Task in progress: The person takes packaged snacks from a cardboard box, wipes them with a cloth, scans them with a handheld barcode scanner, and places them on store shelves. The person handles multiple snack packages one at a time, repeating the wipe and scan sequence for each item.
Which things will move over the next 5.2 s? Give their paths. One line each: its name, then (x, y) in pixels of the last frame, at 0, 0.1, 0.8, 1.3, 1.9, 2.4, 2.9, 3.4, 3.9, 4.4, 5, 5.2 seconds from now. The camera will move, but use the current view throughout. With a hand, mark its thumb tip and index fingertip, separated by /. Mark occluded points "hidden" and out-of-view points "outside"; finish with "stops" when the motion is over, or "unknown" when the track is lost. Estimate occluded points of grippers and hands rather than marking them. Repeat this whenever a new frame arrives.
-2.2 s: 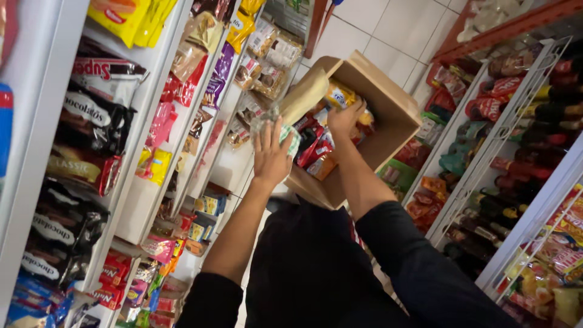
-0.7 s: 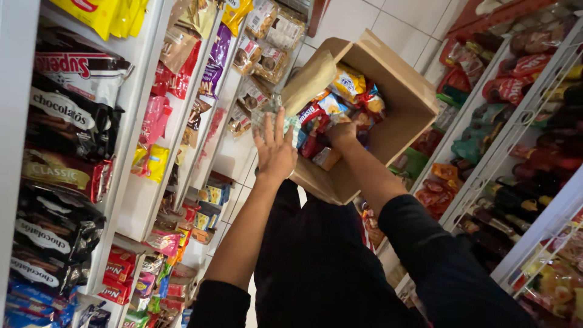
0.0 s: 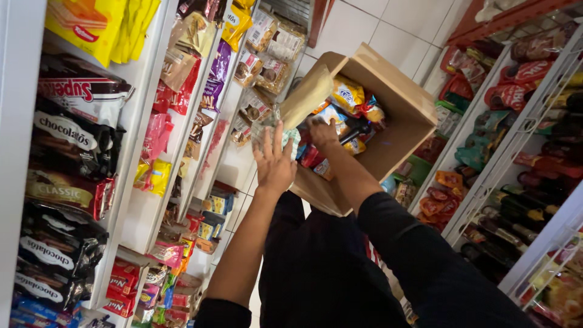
red Biskuat biscuit pack: (321, 132) (324, 132) (345, 137) (287, 165) (277, 174) (245, 162) (232, 185) (248, 200) (246, 207) (252, 195) (244, 192) (253, 193)
yellow cloth: (305, 97) (305, 97) (305, 97) (318, 97) (324, 125) (255, 201) (235, 237) (239, 223) (229, 239) (264, 253) (281, 152) (300, 102)
left hand: (296, 164)/(290, 139) (296, 164)/(290, 139) (318, 154)/(306, 142) (288, 159)/(289, 149) (268, 167)/(280, 157) (234, 177)/(245, 166) (224, 186)/(238, 177) (227, 194)/(246, 180) (231, 198)/(245, 186) (235, 186)/(253, 178) (236, 180)/(247, 175) (246, 180)/(255, 178)
right hand: (312, 138)/(310, 121) (315, 142)/(310, 123) (354, 152)/(366, 152) (334, 100)/(345, 91) (335, 126)/(344, 115) (276, 215)/(254, 205) (265, 244)/(247, 227) (259, 222)/(244, 203) (254, 238)/(239, 211) (261, 235)/(269, 203) (291, 111)/(302, 100) (323, 92)/(332, 89)

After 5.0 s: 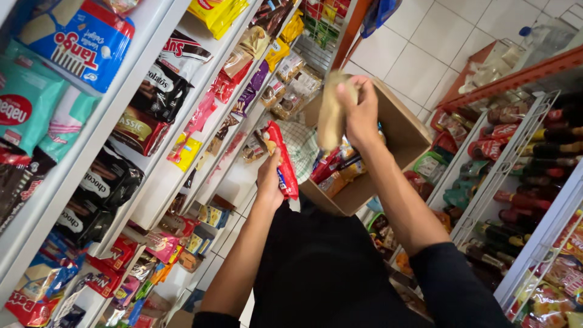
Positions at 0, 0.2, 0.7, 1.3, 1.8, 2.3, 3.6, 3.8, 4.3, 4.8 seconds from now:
red Biskuat biscuit pack: (281, 161) (287, 166) (293, 168) (278, 170) (270, 153) (258, 153) (303, 174) (304, 179) (305, 177) (295, 169)
yellow cloth: (332, 111) (341, 87) (339, 107) (337, 97) stops
green and white checked cloth: (298, 146) (298, 146) (298, 146) (289, 144) (274, 174) (266, 187) (309, 132) stops
black handheld barcode scanner: (345, 167) (345, 167) (345, 167) (345, 167) (345, 167) (345, 167) (354, 151) (353, 148) (349, 143) (363, 162)
left hand: (275, 150)/(283, 150) (281, 155)/(287, 156) (289, 158)/(295, 158) (272, 161)/(273, 158) (273, 165)/(269, 155) (250, 156)/(261, 150) (308, 167)/(307, 166) (308, 170)/(308, 169) (309, 172)/(307, 171) (285, 158)/(303, 159)
right hand: (339, 87)/(348, 81) (357, 88)/(362, 89) (351, 124)/(359, 122) (291, 159)/(299, 135) (276, 177)/(277, 157) (275, 190)/(283, 164) (331, 160)/(341, 151) (330, 156)/(341, 144) (340, 153)/(350, 153) (344, 177)/(347, 161)

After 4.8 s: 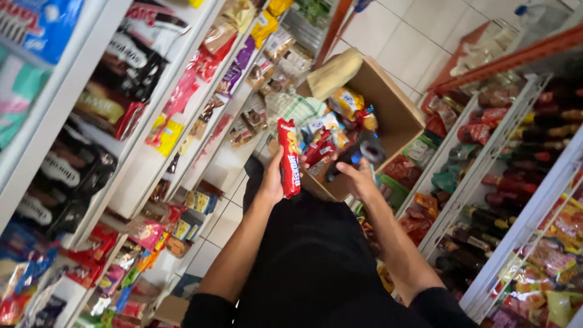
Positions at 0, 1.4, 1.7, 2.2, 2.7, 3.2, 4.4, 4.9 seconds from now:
red Biskuat biscuit pack: (289, 159) (292, 160) (296, 159) (290, 165) (312, 172) (312, 162) outside outside
black handheld barcode scanner: (361, 152) (331, 181) (333, 184) (347, 159) (332, 162) hidden hidden hidden
left hand: (277, 147)/(297, 147) (302, 172)/(292, 156) (303, 175)/(295, 158) (298, 171)/(293, 162) (314, 180)/(312, 162) (316, 186)/(306, 148) (64, 56)/outside outside
right hand: (339, 167)/(343, 150) (346, 214)/(337, 203) (350, 217)/(335, 204) (333, 166)/(337, 157) (331, 166)/(332, 162) (334, 142)/(331, 134) outside outside

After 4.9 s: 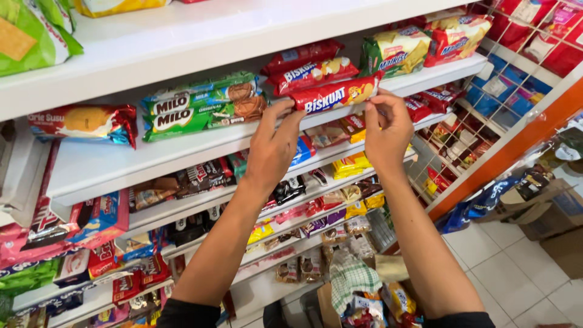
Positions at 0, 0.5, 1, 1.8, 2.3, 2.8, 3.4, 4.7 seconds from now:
red Biskuat biscuit pack: hidden hidden hidden (385, 322) (380, 321) (391, 320) (410, 319) (390, 286)
yellow cloth: (392, 268) (392, 268) (392, 268) (392, 268) (392, 268) (392, 268) (392, 268) (404, 280)
left hand: (299, 122)/(301, 111) (315, 134)/(303, 111) (350, 169)/(349, 151) outside/(360, 320) outside/(363, 325) outside/(364, 324) outside/(381, 305) (382, 280)/(383, 285)
right hand: (369, 105)/(375, 98) (354, 114)/(359, 92) (386, 150)/(392, 137) outside (369, 327)/(384, 322) outside/(384, 324) outside (419, 300)/(420, 277)

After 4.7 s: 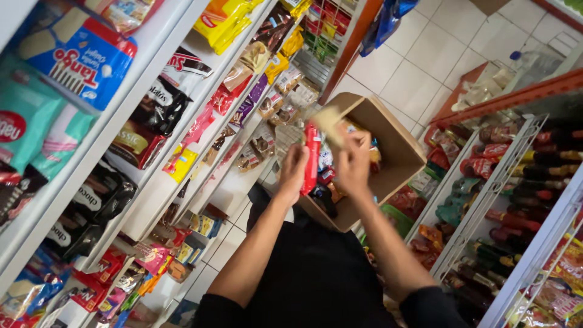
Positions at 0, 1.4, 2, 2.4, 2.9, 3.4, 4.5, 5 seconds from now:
red Biskuat biscuit pack: (311, 159) (259, 173) (263, 174) (273, 178) (294, 184) (297, 177) (285, 180) (271, 189)
yellow cloth: (329, 126) (268, 173) (271, 188) (288, 164) (303, 206) (314, 196) (341, 122) (341, 122)
green and white checked cloth: (290, 138) (290, 138) (290, 138) (290, 138) (290, 138) (290, 138) (290, 138) (300, 182)
left hand: (305, 147)/(309, 149) (253, 165)/(259, 162) (261, 167)/(266, 165) (267, 169)/(275, 162) (287, 170)/(307, 168) (290, 164)/(298, 161) (278, 171)/(282, 169) (265, 179)/(271, 176)
right hand: (344, 148)/(339, 126) (280, 204)/(278, 173) (286, 219)/(283, 190) (297, 190)/(296, 165) (301, 193)/(314, 162) (306, 179)/(325, 173) (308, 162)/(320, 150) (311, 193)/(313, 177)

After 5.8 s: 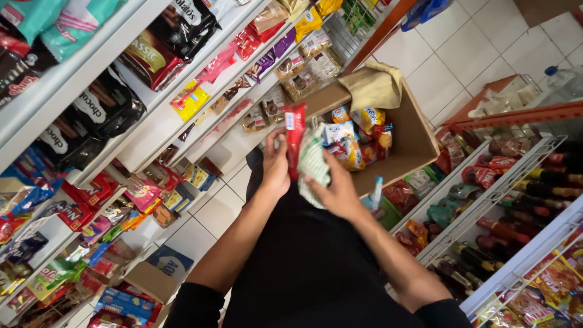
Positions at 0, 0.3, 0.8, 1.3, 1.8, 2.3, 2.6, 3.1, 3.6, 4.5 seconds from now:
red Biskuat biscuit pack: (294, 138) (303, 156) (293, 153) (292, 150) (313, 163) (312, 164) (313, 164) (313, 164) (306, 152) (291, 146)
green and white checked cloth: (313, 166) (320, 154) (313, 167) (324, 102) (324, 107) stops
black handheld barcode scanner: (331, 168) (331, 168) (331, 168) (331, 168) (328, 163) (330, 164) (328, 166) (342, 159) (383, 116) (331, 153)
left hand: (283, 136)/(290, 132) (303, 152)/(310, 148) (289, 139)/(295, 147) (283, 137)/(291, 141) (311, 149)/(319, 152) (310, 150)/(317, 151) (313, 150)/(319, 150) (310, 150)/(317, 151) (302, 138)/(314, 138) (297, 154)/(287, 125)
right hand: (309, 181)/(322, 151) (313, 162)/(333, 134) (305, 168)/(317, 149) (327, 130)/(349, 113) (318, 176)/(322, 172) (331, 181)/(337, 164) (329, 174)/(325, 158) (349, 166)/(356, 155) (376, 164)/(393, 143) (335, 167)/(339, 150)

